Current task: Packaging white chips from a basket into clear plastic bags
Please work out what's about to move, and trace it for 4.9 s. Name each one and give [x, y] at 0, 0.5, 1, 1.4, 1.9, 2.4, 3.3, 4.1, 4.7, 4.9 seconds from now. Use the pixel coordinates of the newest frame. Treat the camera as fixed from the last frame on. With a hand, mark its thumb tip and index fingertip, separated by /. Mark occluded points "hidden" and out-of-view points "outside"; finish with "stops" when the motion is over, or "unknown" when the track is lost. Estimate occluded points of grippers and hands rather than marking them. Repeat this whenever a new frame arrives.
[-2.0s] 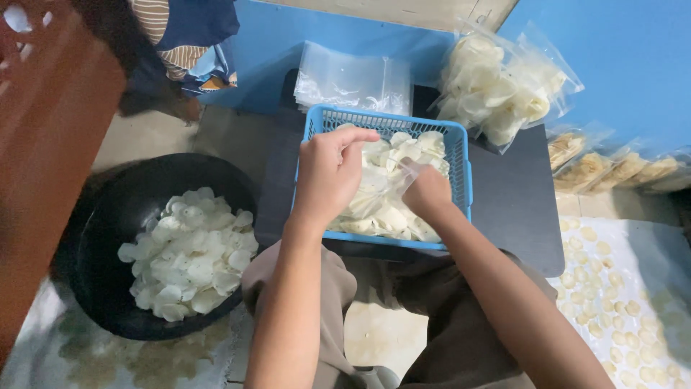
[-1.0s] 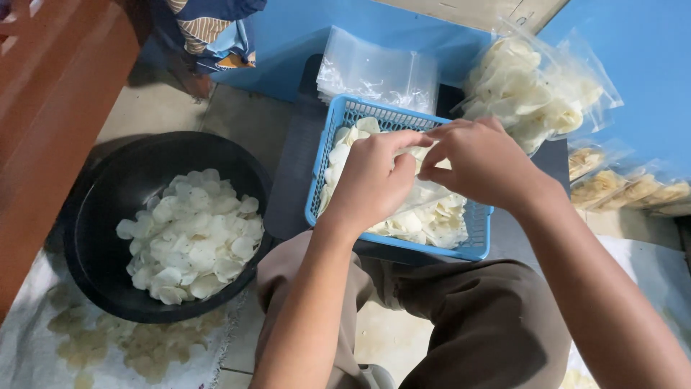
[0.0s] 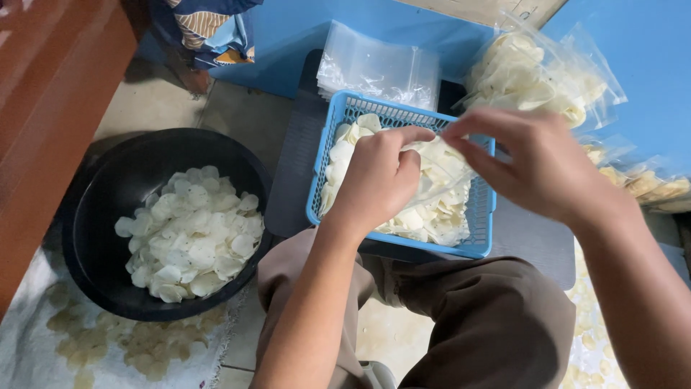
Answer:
clear plastic zip bag: [430, 182] [426, 189] [426, 190] [426, 182] [427, 183] [429, 182] [413, 194] stops
left hand: [406, 159]/[431, 139] [410, 158]/[432, 142] [407, 158]/[433, 141] [398, 152]/[423, 134] [392, 155]/[430, 144] [388, 155]/[429, 140] [392, 157]/[437, 144] [403, 158]/[433, 148] stops
right hand: [460, 144]/[450, 138] [412, 232]/[430, 171] [412, 234]/[421, 181] [464, 187]/[459, 165] [435, 187]/[437, 162] [477, 146]/[475, 138] [450, 192]/[429, 202] [425, 184]/[411, 200] [417, 183]/[411, 194] [421, 176]/[418, 194]

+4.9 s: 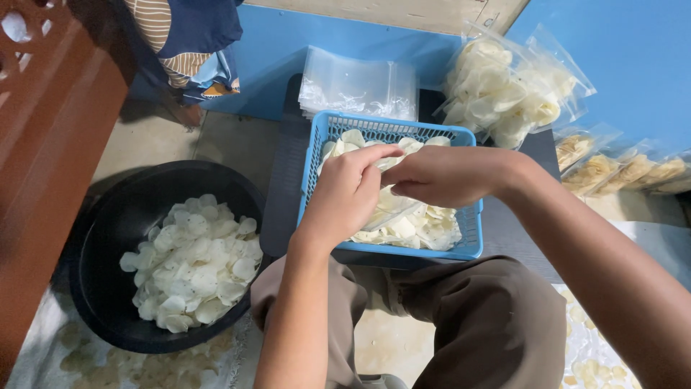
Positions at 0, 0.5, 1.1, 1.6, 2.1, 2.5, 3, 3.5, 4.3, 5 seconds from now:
clear plastic zip bag: [391, 205] [391, 206] [391, 211] [397, 183] [404, 187] [411, 193] [407, 192] [410, 191] [407, 192] [395, 199]
left hand: [371, 171]/[398, 153] [374, 171]/[403, 156] [374, 174]/[403, 156] [362, 161]/[389, 140] [365, 160]/[404, 142] [370, 170]/[411, 150] stops
right hand: [397, 187]/[399, 204] [397, 190]/[409, 207] [390, 201]/[409, 210] [434, 152]/[423, 137] [429, 181]/[424, 177] [438, 172]/[429, 164] [415, 208]/[421, 184] [428, 176]/[422, 167] [442, 167]/[435, 137] [399, 176]/[405, 176]

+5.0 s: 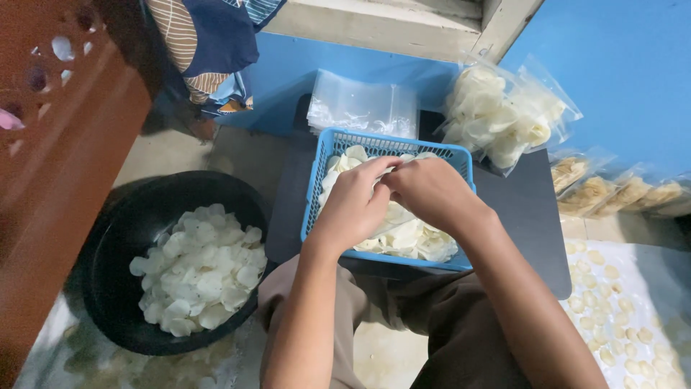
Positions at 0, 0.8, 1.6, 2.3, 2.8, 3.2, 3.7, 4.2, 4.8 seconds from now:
round white chip: hidden hidden hidden hidden hidden hidden [435, 154] [398, 195] hidden
left hand: [375, 189]/[407, 164] [379, 189]/[411, 164] [368, 181]/[402, 161] [373, 186]/[408, 165] [361, 182]/[394, 164] [364, 182]/[397, 164] [359, 182]/[394, 161] [365, 181]/[399, 161] [369, 180]/[402, 164]
right hand: [396, 192]/[401, 192] [397, 195]/[399, 199] [373, 228]/[400, 208] [381, 253]/[397, 209] [426, 168]/[422, 157] [398, 224]/[410, 205] [449, 156]/[454, 141] [432, 185]/[408, 189] [434, 206]/[398, 211]

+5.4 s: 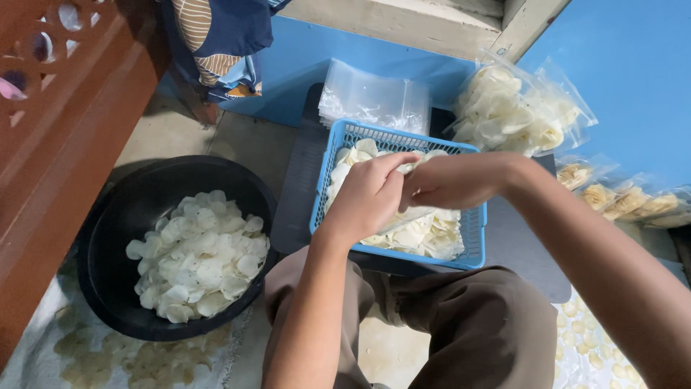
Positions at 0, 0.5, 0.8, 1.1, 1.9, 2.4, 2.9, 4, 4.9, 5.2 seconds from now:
clear plastic zip bag: [408, 214] [404, 212] [406, 211] [403, 211] [399, 200] [418, 172] [445, 159] [409, 185] [429, 186] [430, 190]
left hand: [386, 177]/[423, 161] [387, 172]/[419, 156] [387, 176]/[418, 157] [389, 178]/[417, 158] [378, 167]/[408, 145] [396, 138]/[376, 67] [447, 197]/[433, 165] [390, 161]/[409, 142] [401, 182]/[423, 158] [408, 183]/[430, 160]
right hand: [413, 201]/[406, 215] [406, 184]/[409, 202] [405, 186]/[410, 202] [399, 197]/[401, 202] [407, 172]/[392, 174] [433, 183]/[431, 140] [450, 170]/[456, 139] [426, 202]/[425, 188] [502, 149]/[507, 135] [453, 179]/[452, 174]

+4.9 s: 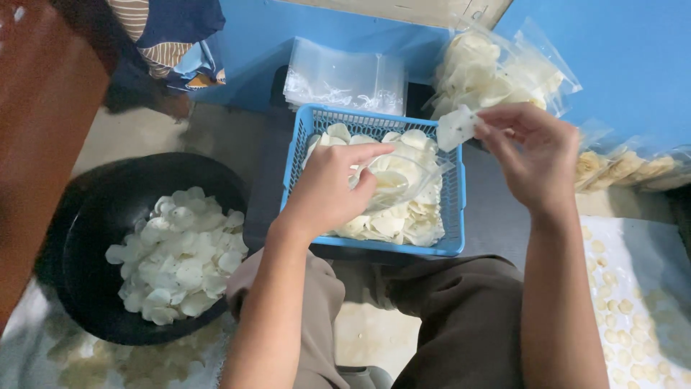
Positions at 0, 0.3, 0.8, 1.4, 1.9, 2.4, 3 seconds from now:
left hand: [367, 176]/[390, 148] [374, 177]/[396, 150] [362, 166]/[397, 145] [373, 160]/[396, 145] stops
right hand: [479, 131]/[482, 115] [423, 169]/[420, 164] [446, 119]/[442, 112] [422, 202]/[440, 189] [439, 174]/[441, 168] [421, 155]/[421, 144] [416, 142]/[415, 134]

